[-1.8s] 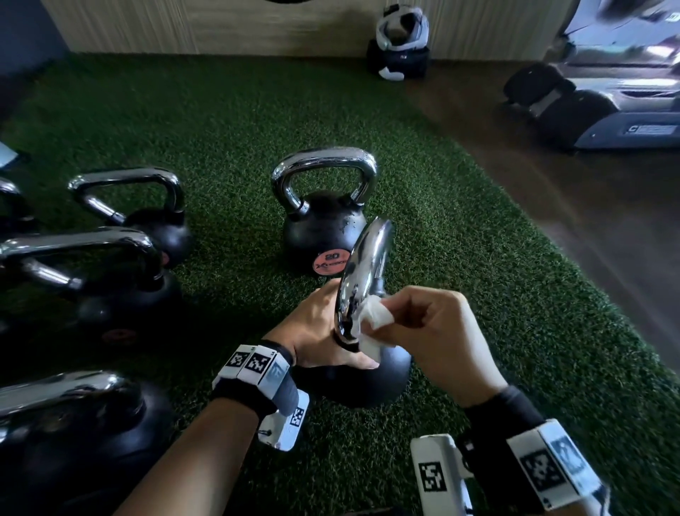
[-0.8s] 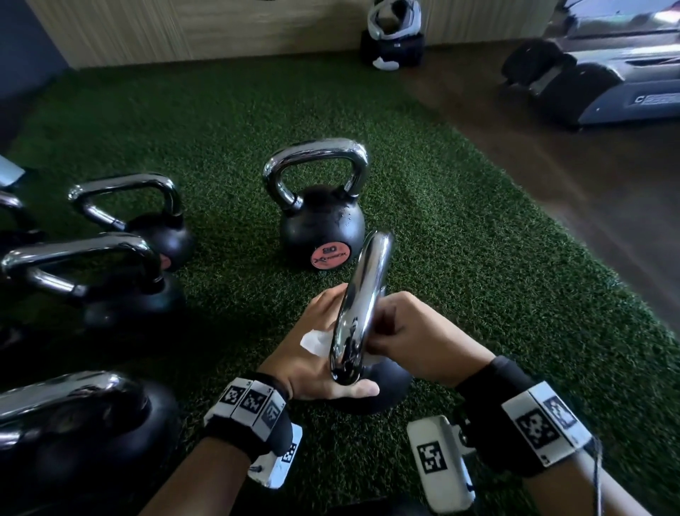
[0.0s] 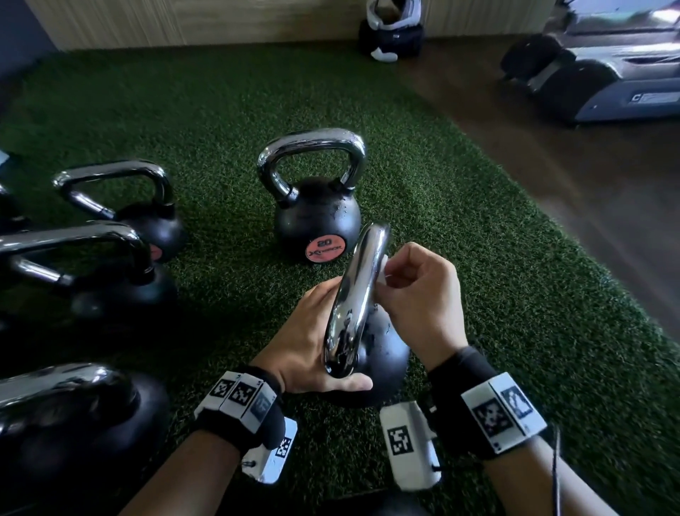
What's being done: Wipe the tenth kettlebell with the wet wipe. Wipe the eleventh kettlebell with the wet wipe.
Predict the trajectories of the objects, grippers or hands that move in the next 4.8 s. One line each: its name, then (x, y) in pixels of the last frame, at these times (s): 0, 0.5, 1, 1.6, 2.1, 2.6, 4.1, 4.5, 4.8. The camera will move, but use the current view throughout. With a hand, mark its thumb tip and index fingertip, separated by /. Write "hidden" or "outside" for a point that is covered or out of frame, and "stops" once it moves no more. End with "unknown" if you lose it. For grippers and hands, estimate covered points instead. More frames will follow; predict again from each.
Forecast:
white wet wipe: (382, 270) (345, 259) (380, 301) (395, 235) (431, 267) (429, 262) (330, 128) (315, 130) (346, 135)
black kettlebell with chrome handle: (358, 335) (357, 335) (364, 334) (361, 330) (356, 325) (365, 323) (346, 294) stops
left hand: (375, 386)/(363, 283) (371, 382)/(365, 276) (374, 383)/(362, 281) (378, 370)/(354, 288) (335, 346)/(325, 301) (336, 326)/(331, 320) (341, 253)/(326, 196) (342, 252)/(323, 190) (341, 259)/(324, 198)
right hand: (361, 283)/(386, 283) (384, 258)/(386, 258) (382, 276)/(386, 276) (372, 252)/(356, 232) (406, 271)/(410, 235) (409, 268)/(402, 248) (334, 132)/(325, 114) (329, 128)/(313, 120) (361, 135)/(339, 127)

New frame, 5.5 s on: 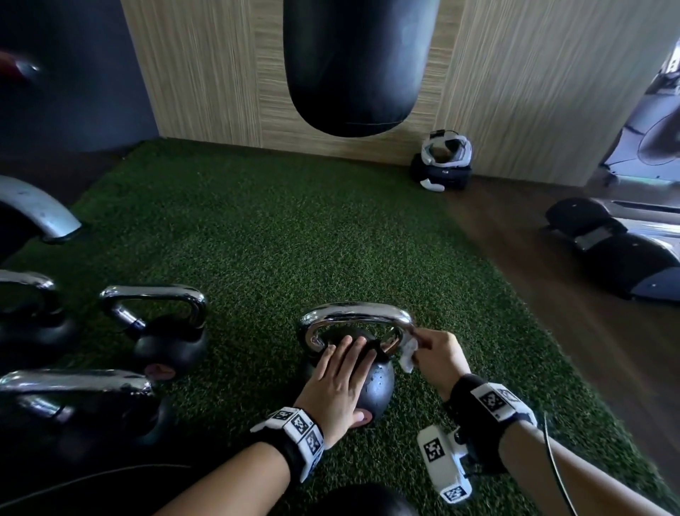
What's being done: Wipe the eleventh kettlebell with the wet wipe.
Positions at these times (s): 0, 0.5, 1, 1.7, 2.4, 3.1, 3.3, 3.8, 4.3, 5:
white wet wipe: (408, 351) (392, 383) (365, 331) (344, 311) (302, 330) (311, 359) (315, 347) (347, 320) (342, 310) (345, 307)
left hand: (367, 437)/(362, 354) (377, 374)/(380, 353) (364, 329)/(366, 298) (340, 307)/(348, 290) (291, 322)/(297, 301) (319, 345)/(309, 369) (321, 333)/(306, 361) (344, 315)/(342, 334) (340, 302)/(338, 298) (348, 294)/(344, 285)
right hand: (411, 347)/(398, 353) (395, 379)/(388, 377) (396, 344)/(402, 332) (370, 359)/(381, 357) (369, 364)/(377, 345) (380, 377)/(397, 347) (400, 382)/(401, 369) (401, 389)/(370, 384) (352, 364)/(359, 342) (356, 365)/(360, 339)

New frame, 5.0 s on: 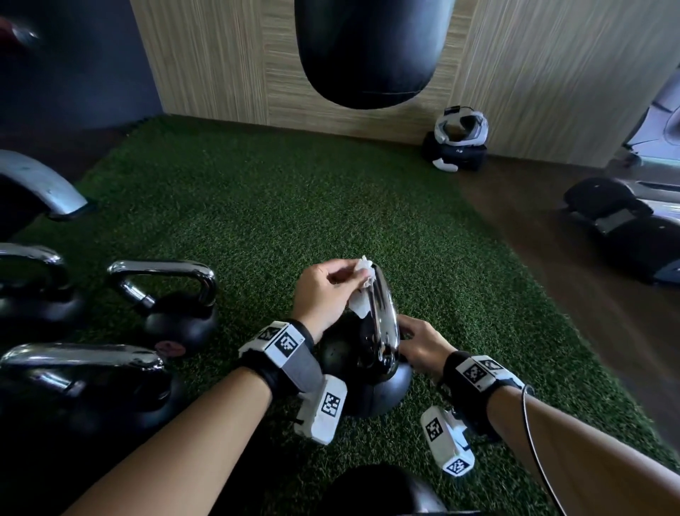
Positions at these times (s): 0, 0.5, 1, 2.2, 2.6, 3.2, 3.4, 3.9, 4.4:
white wet wipe: (362, 285) (362, 342) (370, 363) (384, 291) (412, 293) (411, 306) (403, 305) (395, 293) (395, 287)
left hand: (365, 272)/(361, 262) (372, 332)/(362, 323) (375, 371)/(369, 363) (355, 275)/(363, 292) (393, 402)/(348, 316) (395, 376)/(356, 308) (383, 383)/(372, 306) (376, 388)/(368, 305) (379, 386)/(365, 303)
right hand: (372, 346)/(374, 319) (374, 346)/(373, 321) (371, 345)/(376, 318) (390, 280)/(389, 261) (406, 292)/(410, 294) (406, 311)/(411, 316) (401, 311)/(406, 304) (388, 292)/(390, 291) (394, 284)/(392, 283)

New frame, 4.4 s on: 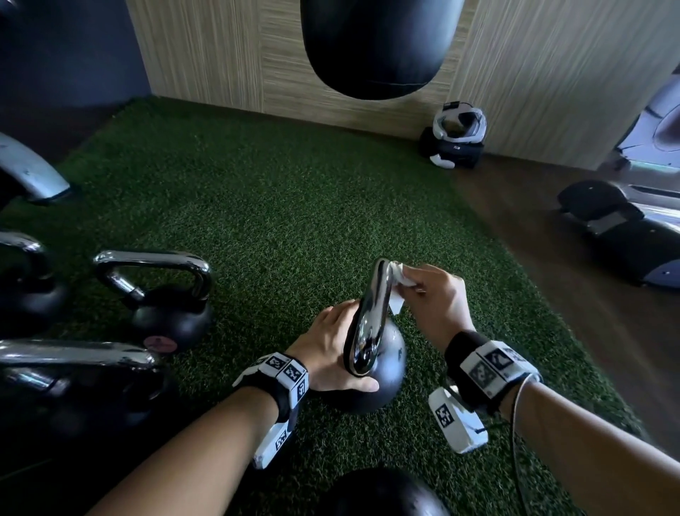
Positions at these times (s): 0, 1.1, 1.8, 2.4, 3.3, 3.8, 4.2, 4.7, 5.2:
white wet wipe: (398, 285) (390, 352) (387, 336) (387, 366) (398, 289) (377, 287) (355, 301) (400, 269) (406, 272)
left hand: (380, 387)/(366, 301) (379, 341)/(352, 311) (378, 386)/(363, 312) (377, 389)/(362, 314) (376, 391)/(359, 304) (374, 390)/(359, 308) (379, 392)/(359, 300) (390, 335)/(389, 316) (368, 327)/(367, 304)
right hand: (398, 283)/(396, 282) (384, 366)/(387, 351) (379, 346)/(375, 336) (375, 352)/(365, 348) (377, 298)/(379, 293) (386, 291)/(389, 289) (379, 284)/(381, 295) (407, 271)/(385, 249) (388, 278)/(386, 261)

